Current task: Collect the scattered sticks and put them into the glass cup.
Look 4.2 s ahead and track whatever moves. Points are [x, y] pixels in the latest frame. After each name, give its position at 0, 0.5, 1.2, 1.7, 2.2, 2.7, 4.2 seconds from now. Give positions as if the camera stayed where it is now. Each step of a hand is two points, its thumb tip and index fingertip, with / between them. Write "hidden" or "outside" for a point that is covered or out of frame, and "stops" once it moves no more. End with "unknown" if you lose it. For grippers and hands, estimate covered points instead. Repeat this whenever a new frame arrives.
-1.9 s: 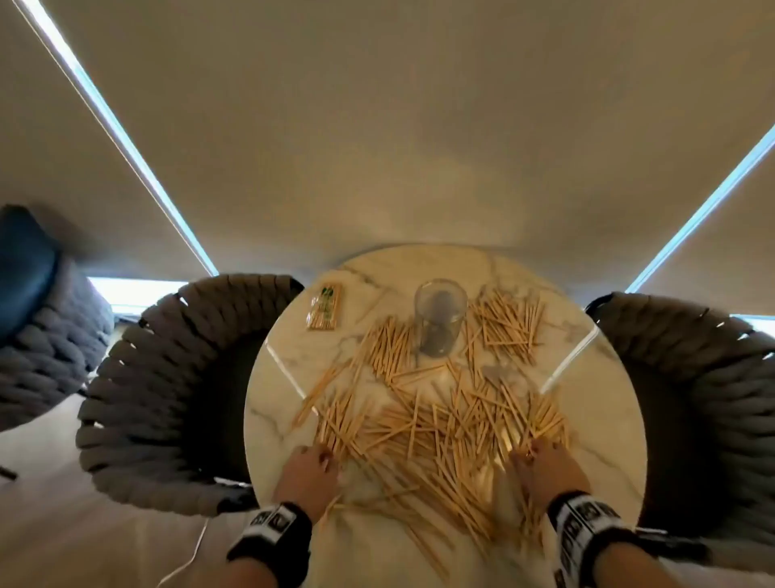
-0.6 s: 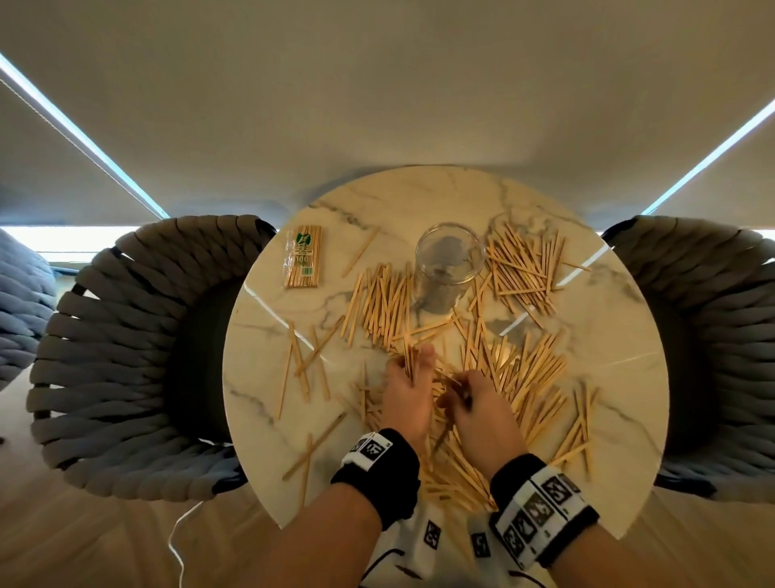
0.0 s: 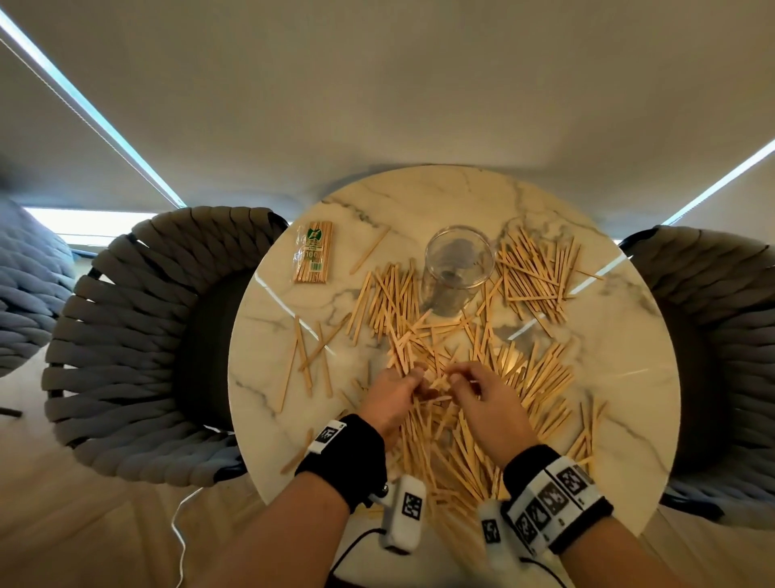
bundle of wooden sticks: [418, 370] [444, 367] [454, 383] [433, 369] [467, 390] [461, 386] [436, 362]
left hand: [421, 372]/[434, 381] [462, 387]/[456, 396] [473, 387]/[471, 419] [444, 346]/[458, 378] [480, 395]/[464, 425] [492, 395]/[496, 397] [388, 291]/[412, 303]
right hand: [448, 378]/[441, 373] [453, 345]/[461, 334] [469, 369]/[466, 336] [457, 369]/[454, 366] [488, 320]/[463, 335] [470, 328]/[441, 352] [461, 360]/[436, 389]

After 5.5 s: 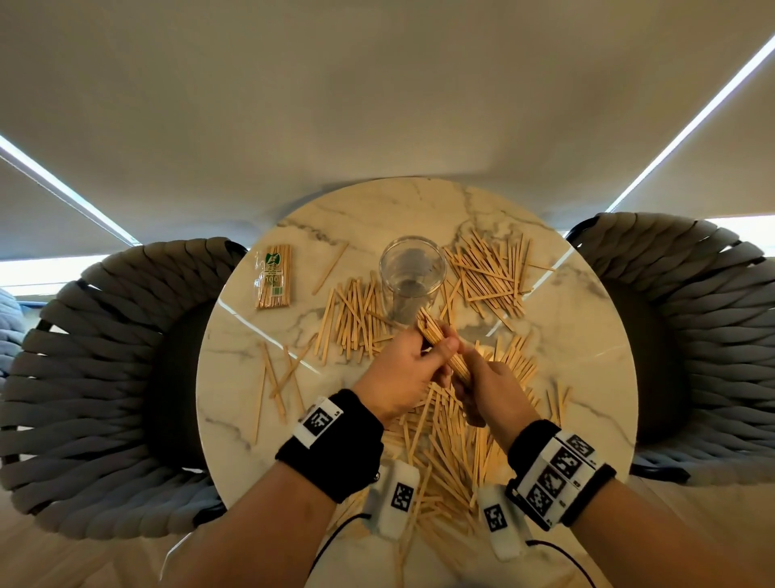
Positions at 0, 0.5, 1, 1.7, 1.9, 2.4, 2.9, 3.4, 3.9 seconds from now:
bundle of wooden sticks: [443, 346] [426, 307] [411, 274] stops
bundle of wooden sticks: hidden hidden hidden [349, 311] [343, 320] [410, 373] [436, 379] [413, 362] [433, 385]

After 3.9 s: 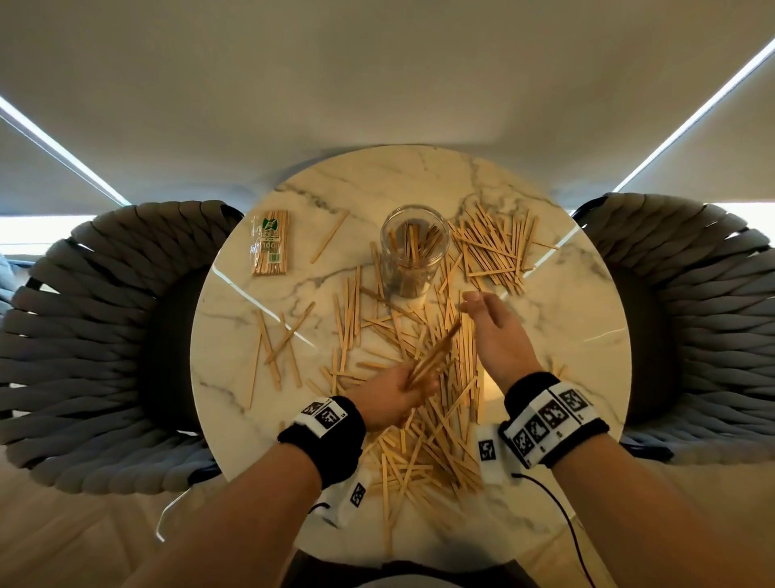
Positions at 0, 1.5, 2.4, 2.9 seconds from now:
bundle of wooden sticks: [430, 358] [430, 350] [420, 352] [459, 346]
left hand: [439, 380]/[430, 384] [401, 290]/[424, 297] [386, 267]/[406, 298] [449, 283]/[474, 289]
right hand: [475, 294]/[460, 304] [451, 334]/[454, 374] [427, 334]/[424, 379] [452, 325]/[443, 352]

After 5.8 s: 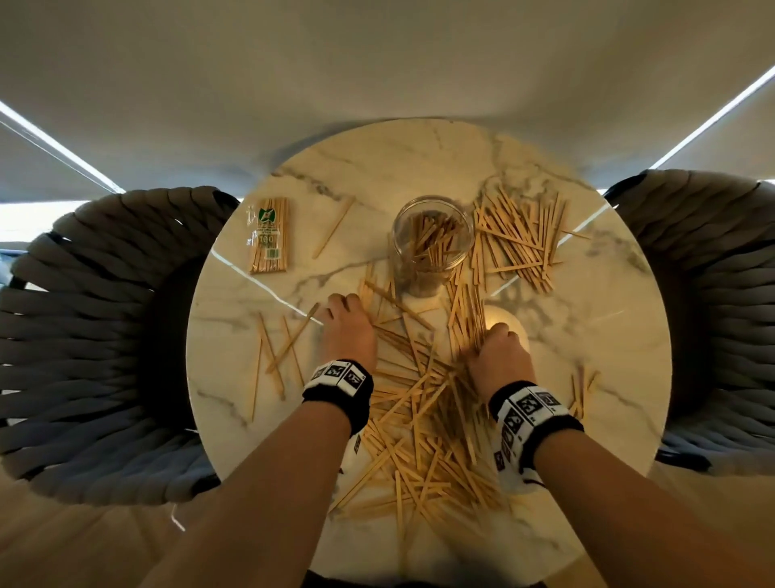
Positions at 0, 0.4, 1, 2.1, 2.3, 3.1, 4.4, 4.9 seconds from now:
bundle of wooden sticks: [470, 330] [480, 336] [434, 347] [458, 372] [415, 367] [428, 345] [491, 349] [423, 204]
left hand: [363, 318]/[350, 304] [355, 320]/[349, 323] [452, 332]/[451, 351] [484, 370]/[474, 402] [368, 287]/[411, 341] [381, 294]/[425, 297] [508, 346]/[515, 346] [438, 205]/[432, 203]
right hand: [470, 351]/[493, 341] [491, 363]/[493, 349] [452, 369]/[439, 364] [478, 315]/[440, 332] [483, 343]/[440, 378] [461, 349]/[456, 376] [514, 342]/[497, 387] unknown

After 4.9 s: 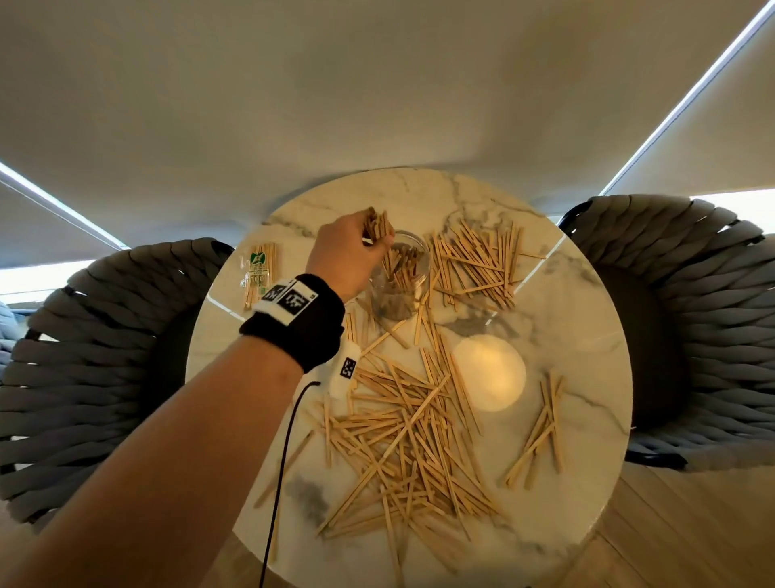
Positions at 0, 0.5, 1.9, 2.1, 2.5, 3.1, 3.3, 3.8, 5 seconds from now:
bundle of wooden sticks: hidden hidden [477, 341] [423, 366] [379, 378] [398, 379] [424, 407] [387, 383] [428, 355]
left hand: [393, 236]/[389, 236] [392, 274]/[389, 266] [360, 354]/[361, 363] [423, 349]/[414, 367] [378, 356]/[400, 380] [414, 374]/[422, 388] [443, 411]/[438, 429] [384, 327]/[402, 378] [439, 346]/[443, 356]

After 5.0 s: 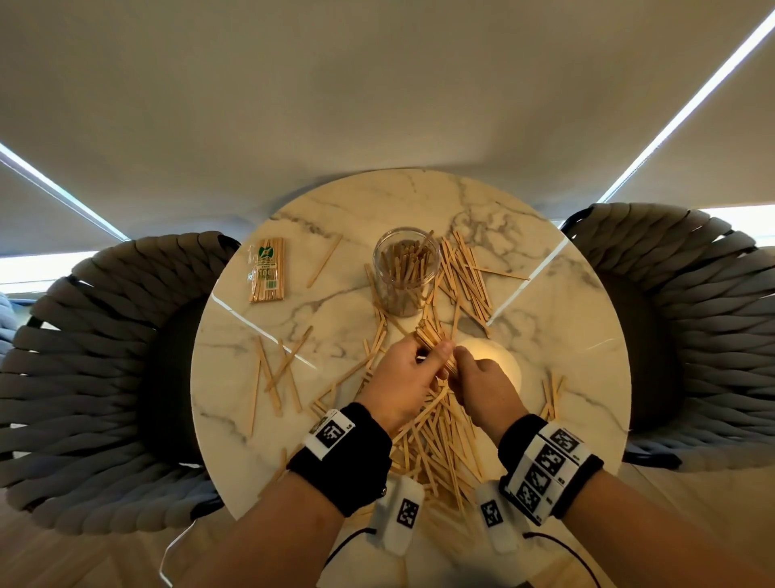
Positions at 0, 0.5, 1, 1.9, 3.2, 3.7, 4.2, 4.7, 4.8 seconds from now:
bundle of wooden sticks: [437, 349] [392, 218] hidden hidden hidden hidden hidden hidden hidden
bundle of wooden sticks: hidden hidden hidden [401, 407] [386, 365] [420, 377] [427, 378] [398, 367] [391, 365]
left hand: [450, 339]/[452, 350] [395, 200]/[392, 208] [400, 303]/[395, 298] [384, 437]/[374, 402] [389, 363]/[395, 373] [429, 385]/[422, 409] [433, 391]/[423, 418] [410, 365]/[408, 395] [398, 354]/[402, 385]

